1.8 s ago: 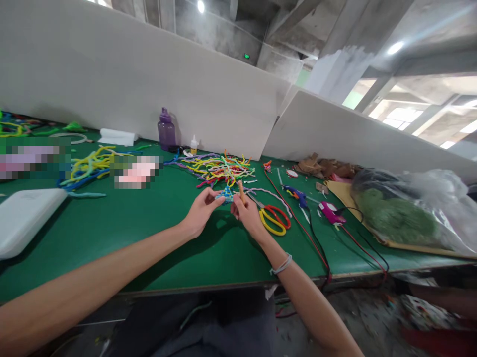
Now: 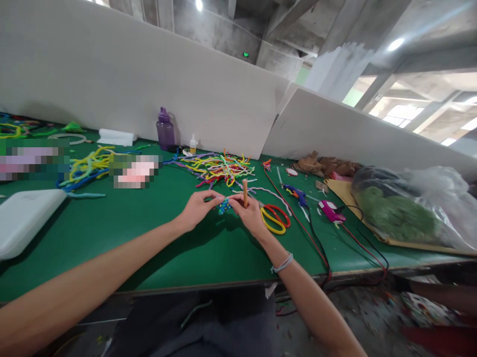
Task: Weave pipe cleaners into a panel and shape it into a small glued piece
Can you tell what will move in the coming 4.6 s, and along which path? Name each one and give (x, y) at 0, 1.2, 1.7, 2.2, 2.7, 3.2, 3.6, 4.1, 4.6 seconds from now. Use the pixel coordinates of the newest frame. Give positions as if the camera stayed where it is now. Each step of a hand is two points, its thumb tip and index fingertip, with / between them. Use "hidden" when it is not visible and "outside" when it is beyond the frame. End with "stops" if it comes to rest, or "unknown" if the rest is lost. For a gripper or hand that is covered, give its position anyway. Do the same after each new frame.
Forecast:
blue woven pipe cleaner piece: (224, 205) (227, 212) (223, 203) (224, 198) (219, 200) (218, 197) (215, 196) (219, 201) (221, 205)
thin wooden stick tool: (245, 192) (242, 191) (243, 189) (248, 187) (237, 199) (231, 200) (245, 190) (234, 205) (234, 209)
left hand: (225, 199)/(225, 201) (230, 207)/(232, 195) (228, 206)/(229, 207) (224, 196)/(229, 199) (222, 192)/(228, 202) (219, 188)/(224, 202) (215, 186)/(223, 199) (223, 193)/(226, 204) (226, 199)/(226, 209)
right hand: (232, 199)/(228, 199) (230, 202)/(233, 207) (230, 203)/(228, 203) (234, 197)/(232, 197) (225, 207)/(225, 202) (222, 211)/(218, 207) (242, 197)/(237, 200) (233, 208)/(237, 209) (232, 213)/(237, 212)

